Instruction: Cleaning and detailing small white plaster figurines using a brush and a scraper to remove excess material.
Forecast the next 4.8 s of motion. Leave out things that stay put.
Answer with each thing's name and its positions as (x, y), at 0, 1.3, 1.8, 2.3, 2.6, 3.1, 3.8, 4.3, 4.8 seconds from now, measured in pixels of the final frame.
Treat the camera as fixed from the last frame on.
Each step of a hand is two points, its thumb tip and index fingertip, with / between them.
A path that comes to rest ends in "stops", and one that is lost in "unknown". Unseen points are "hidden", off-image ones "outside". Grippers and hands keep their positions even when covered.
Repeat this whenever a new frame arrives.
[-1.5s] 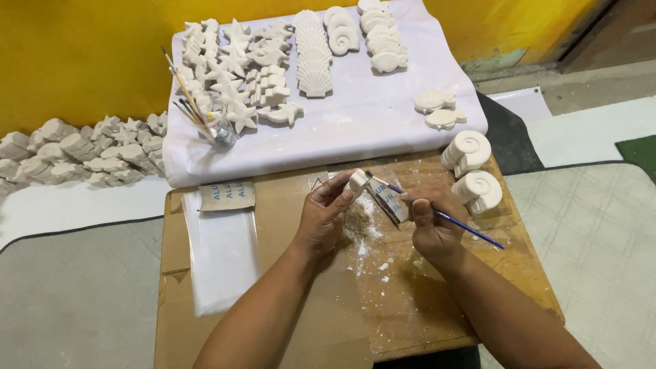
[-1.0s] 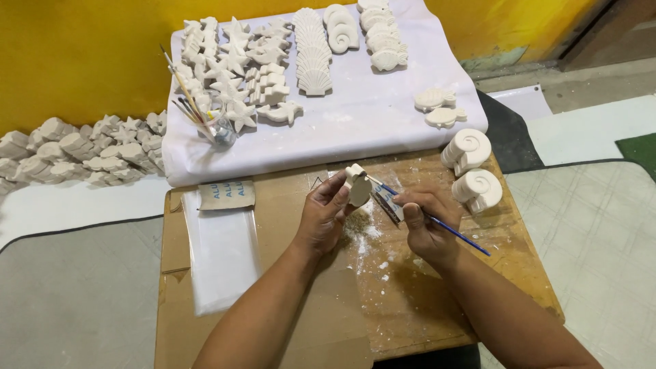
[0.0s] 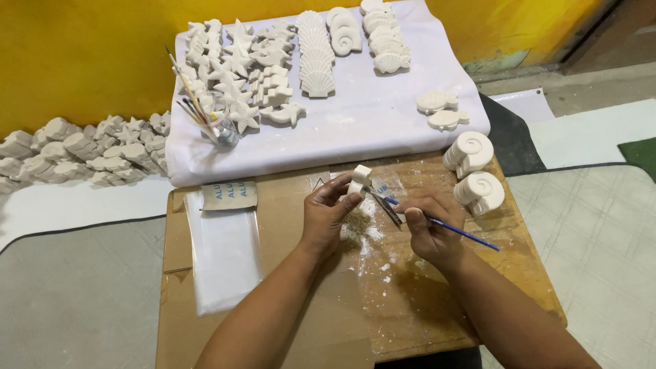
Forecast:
blue-handled paintbrush: (430, 218) (431, 215) (429, 219) (418, 210) (422, 211) (428, 206) (429, 203) (433, 201) (427, 208)
left hand: (364, 195)/(354, 174) (347, 193)/(347, 174) (348, 196)/(348, 176) (336, 183)/(353, 171) (340, 188)/(351, 173) (346, 185)/(358, 175) (341, 187)/(359, 177) stops
right hand: (411, 211)/(397, 209) (414, 206)/(394, 210) (411, 210)/(392, 211) (405, 203)/(388, 197) (406, 202)/(388, 198) (410, 198)/(394, 208) (416, 190)/(397, 203) (419, 191)/(400, 201) (412, 201)/(393, 211)

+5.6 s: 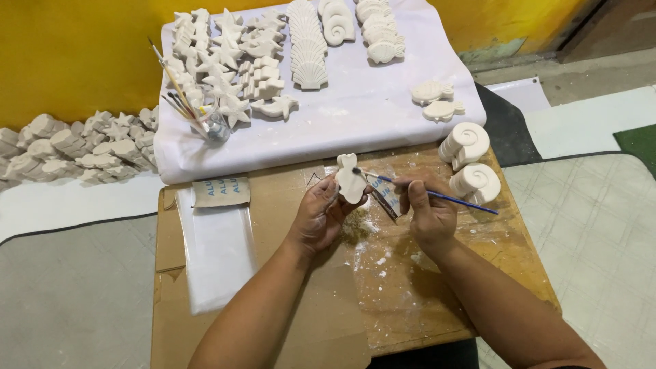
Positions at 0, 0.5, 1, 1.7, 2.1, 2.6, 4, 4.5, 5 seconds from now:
white plaster fish figurine: (350, 178) (351, 180) (346, 178) (342, 183) (336, 180) (338, 182) (355, 183) stops
blue-handled paintbrush: (425, 191) (424, 197) (432, 211) (424, 219) (418, 216) (413, 211) (404, 211) (403, 205) (412, 206)
left hand: (333, 181)/(349, 170) (339, 183)/(350, 166) (345, 189)/(344, 166) (356, 196)/(343, 169) (342, 185)/(336, 176) (346, 182)/(337, 179) (366, 196)/(351, 177) (370, 201)/(354, 176) (365, 196)/(349, 175)
right hand: (418, 181)/(395, 185) (421, 188)/(395, 205) (423, 203)/(401, 213) (406, 208)/(387, 212) (403, 206)/(387, 211) (394, 200)/(381, 202) (379, 201)/(370, 202) (383, 195)/(373, 196) (390, 194)/(380, 197)

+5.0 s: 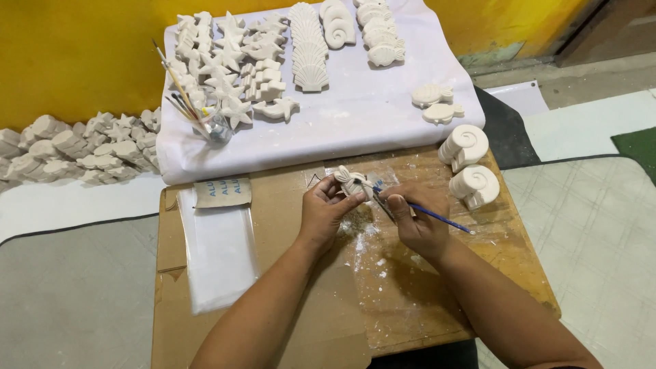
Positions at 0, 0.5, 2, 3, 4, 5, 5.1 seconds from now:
white plaster fish figurine: (354, 182) (356, 183) (355, 180) (351, 178) (346, 177) (339, 180) (339, 181)
blue-handled paintbrush: (412, 206) (407, 204) (412, 207) (419, 203) (425, 208) (420, 213) (414, 208)
left hand: (366, 197)/(350, 175) (369, 200)/(351, 174) (370, 204)/(349, 176) (348, 182)/(344, 172) (336, 182)/(341, 166) (324, 183)/(339, 167) (325, 182)/(340, 166)
right hand: (391, 194)/(381, 197) (390, 193)/(379, 197) (389, 196)/(380, 209) (398, 193)/(384, 199) (409, 196)/(393, 209) (400, 203)/(386, 214) (398, 199)/(386, 213)

